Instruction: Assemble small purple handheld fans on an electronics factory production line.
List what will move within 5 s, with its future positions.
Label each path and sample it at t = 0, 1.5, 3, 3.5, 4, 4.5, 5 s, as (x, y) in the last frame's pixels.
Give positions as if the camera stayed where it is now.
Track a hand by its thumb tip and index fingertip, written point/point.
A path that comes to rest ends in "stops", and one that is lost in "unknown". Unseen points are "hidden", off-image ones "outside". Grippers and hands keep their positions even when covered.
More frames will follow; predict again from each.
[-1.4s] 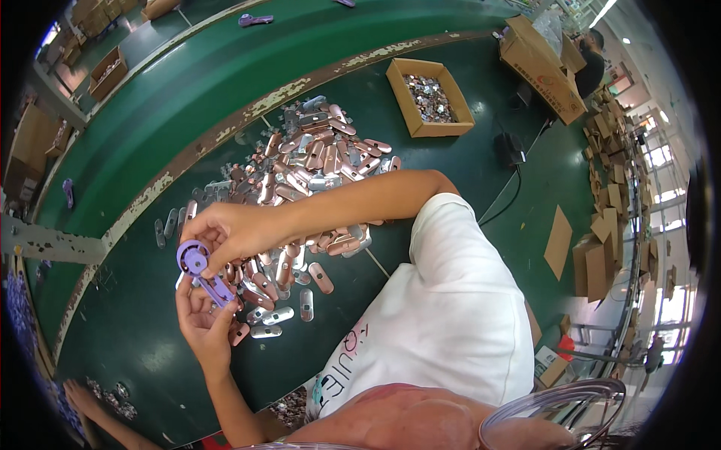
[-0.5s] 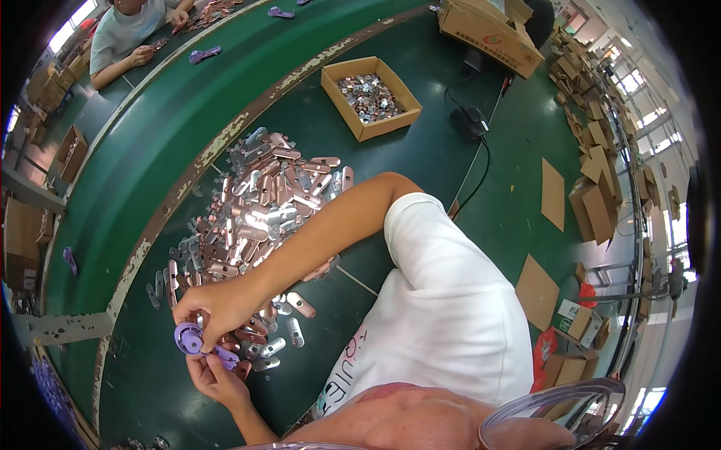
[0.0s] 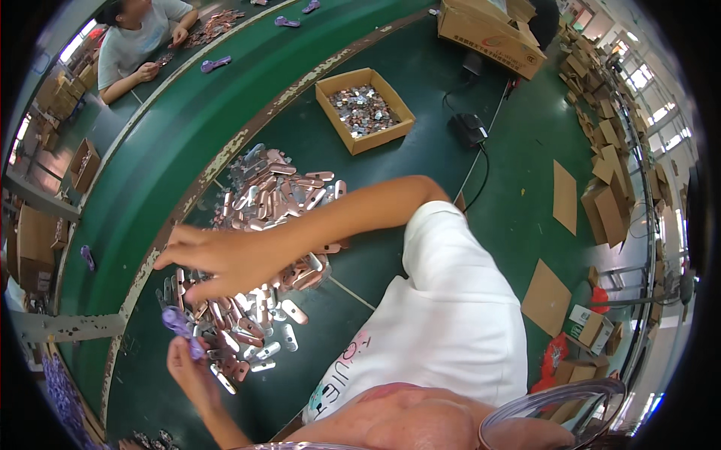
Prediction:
purple fan housing: (181, 330) (232, 88) stops
empty printed cardboard box: (491, 34) (488, 56) (529, 242) (422, 234) (417, 207) (424, 208) (427, 211)
empty brown cardboard box: hidden (460, 199) (460, 199) (460, 199) (460, 199) (460, 199) (471, 185)
left hand: (175, 335)/(182, 333) (266, 92)/(268, 82) (429, 280)/(444, 272) (400, 281)/(417, 278) (396, 286)/(408, 285) (389, 292)/(397, 288) (383, 291)/(390, 284)
right hand: (202, 295)/(171, 261) (507, 100)/(516, 84) (509, 286)/(514, 284) (408, 278)/(406, 273) (392, 236)/(405, 237) (411, 236)/(421, 222) (423, 252)/(427, 244)

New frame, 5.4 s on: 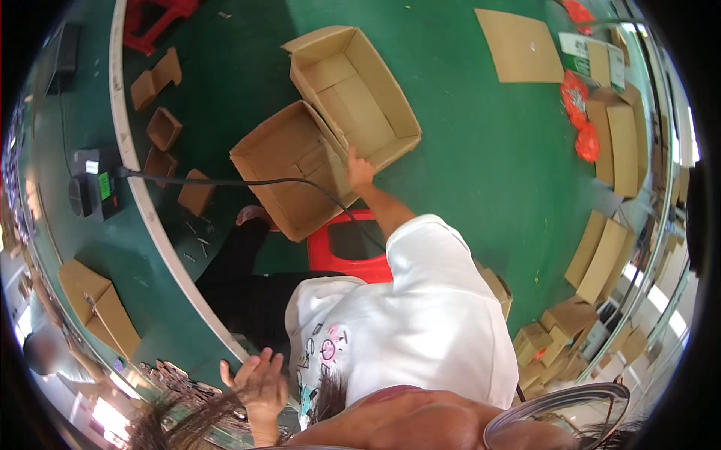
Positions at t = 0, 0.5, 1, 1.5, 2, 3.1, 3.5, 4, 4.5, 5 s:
empty printed cardboard box: (293, 169) (514, 128) (600, 261) hidden hidden hidden hidden hidden hidden hidden
empty brown cardboard box: (354, 98) (559, 183) (586, 153) hidden hidden hidden hidden hidden hidden hidden
left hand: (280, 373)/(276, 358) (259, 375)/(263, 361) (273, 403)/(278, 390) (315, 422)/(310, 422) (286, 430)/(276, 434) (271, 433)/(260, 437) (266, 427)/(258, 430) (266, 427)/(263, 431) (264, 444)/(264, 445) (257, 440)/(249, 433)
right hand: (351, 170)/(353, 150) (525, 161)/(537, 166) (429, 128)/(426, 124) (218, 212)/(197, 202) (250, 431)/(251, 447) (114, 375)/(107, 378) (209, 412)/(205, 413) (208, 412)/(206, 411) (214, 416)/(208, 415) (192, 403)/(189, 399)

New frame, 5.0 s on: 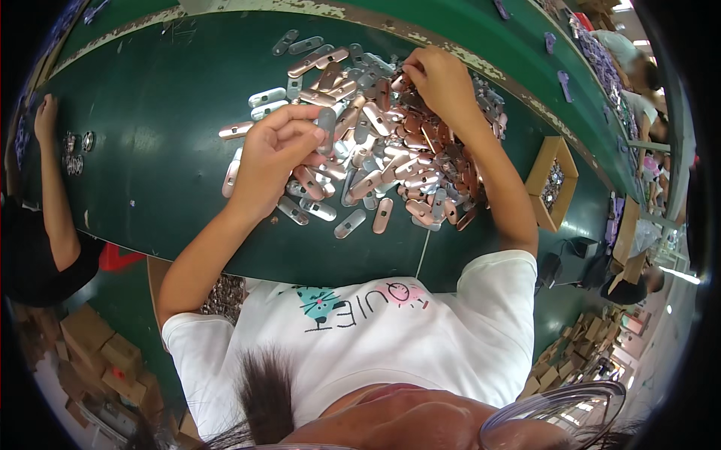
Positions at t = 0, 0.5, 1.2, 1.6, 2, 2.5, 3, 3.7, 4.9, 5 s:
oval metallic cover plate: (326, 130) (324, 142) (332, 136) (334, 140) (335, 156) (339, 143) hidden hidden hidden (319, 144)
left hand: (318, 133)/(322, 115) (315, 142)/(328, 116) (323, 139)/(325, 118) (333, 147)/(322, 136) (332, 164)/(324, 153) (333, 157)/(331, 146) (327, 212)/(326, 209) (248, 162)/(252, 142) (319, 142)/(319, 135) (312, 143)/(313, 134)
right hand: (409, 66)/(412, 65) (369, 129)/(358, 120) (350, 142)/(341, 134) (343, 147)/(342, 139) (401, 65)/(398, 53) (352, 133)/(341, 115) outside outside outside outside

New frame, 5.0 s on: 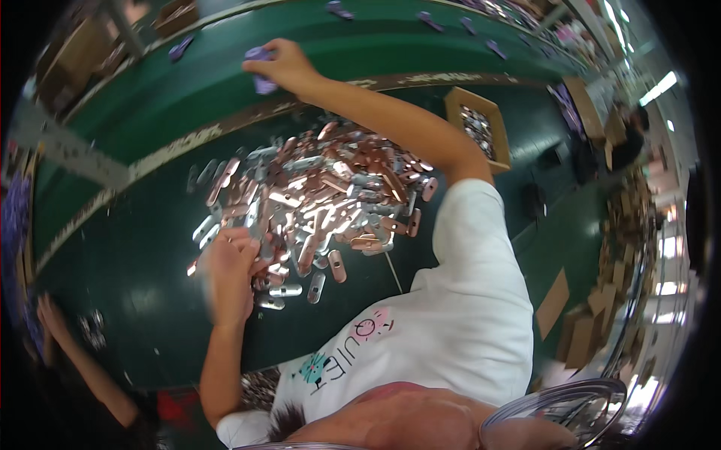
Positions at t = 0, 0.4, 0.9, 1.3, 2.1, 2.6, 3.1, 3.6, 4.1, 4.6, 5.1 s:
oval metallic cover plate: (258, 240) (276, 232) hidden hidden hidden hidden hidden hidden hidden hidden hidden
purple fan housing: (261, 69) (286, 196) (277, 219) (275, 219) (275, 219) (273, 215) (267, 220) (259, 213) (262, 215) (252, 228) (276, 212)
left hand: (252, 242)/(250, 235) (265, 237)/(267, 221) (269, 244)/(273, 228) (271, 242)/(273, 233) (271, 238)/(272, 232) (267, 239)/(251, 213) (260, 246)/(240, 219) (265, 250)/(264, 251) (270, 254)/(259, 231) (268, 268)/(250, 236) (286, 257)/(279, 213)
right hand: (247, 75)/(255, 60) (269, 195)/(270, 159) (264, 221)/(272, 183) (262, 224)/(270, 183) (263, 225)/(269, 184) (273, 221)/(261, 203) (265, 229)/(253, 211) (260, 212)/(253, 204) (261, 218)/(253, 208) (253, 228)/(233, 215) (271, 207)/(249, 176)

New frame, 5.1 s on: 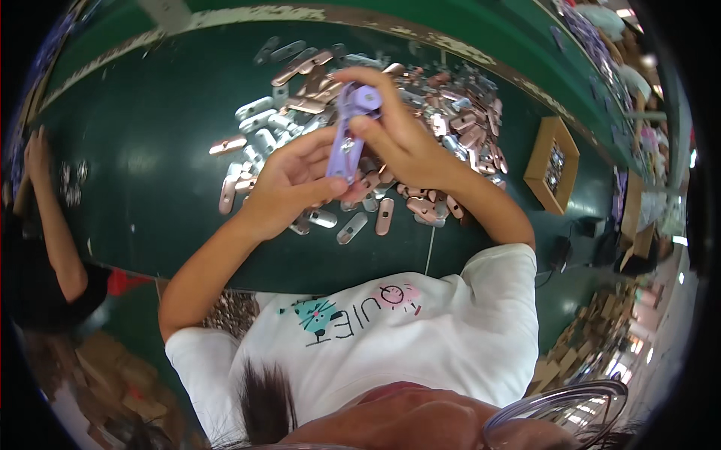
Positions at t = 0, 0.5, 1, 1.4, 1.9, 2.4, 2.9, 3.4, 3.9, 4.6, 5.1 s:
purple fan housing: (353, 129) (326, 149) (321, 133) (325, 116) (354, 121) (355, 123) (355, 122) outside hidden hidden hidden
left hand: (343, 184)/(349, 133) (321, 198)/(314, 143) (320, 184)/(314, 131) (308, 166)/(307, 140) (339, 179)/(328, 181) (342, 179)/(338, 180) (347, 189)/(339, 172) (334, 164)/(325, 122) (327, 169)/(330, 156) (311, 151)/(313, 141) (319, 152)/(319, 138)
right hand: (354, 122)/(340, 77) (330, 140)/(327, 104) (325, 128)/(316, 85) (342, 131)/(331, 85) (363, 120)/(351, 90) (361, 125)/(350, 88) (357, 126)/(349, 87) outside (371, 100)/(369, 84) (385, 77)/(388, 70) (383, 51)/(384, 44)

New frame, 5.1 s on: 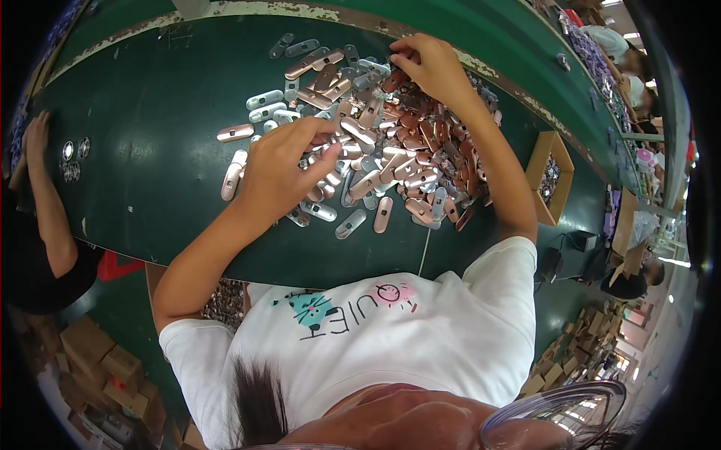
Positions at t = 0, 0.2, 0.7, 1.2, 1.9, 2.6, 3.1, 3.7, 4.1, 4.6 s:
oval metallic cover plate: (326, 121) (324, 123) (313, 116) (320, 112) (324, 123) (332, 139) (333, 139) (333, 140) (333, 141) hidden
purple fan housing: hidden hidden hidden hidden hidden hidden hidden outside (364, 8) (360, 140)
left hand: (328, 145)/(329, 132) (321, 133)/(320, 109) (313, 122)/(308, 93) (309, 118)/(306, 101) (320, 125)/(326, 119) (333, 140)/(334, 143) (339, 162)/(335, 155) (343, 174)/(336, 165) (329, 133)/(335, 137) (336, 145)/(352, 152)
right hand: (396, 57)/(398, 51) (390, 59)/(393, 55) (395, 61)/(396, 55) (349, 133)/(343, 122) (344, 128)/(335, 114) (345, 115)/(337, 95) outside outside outside (359, 129)/(356, 95)

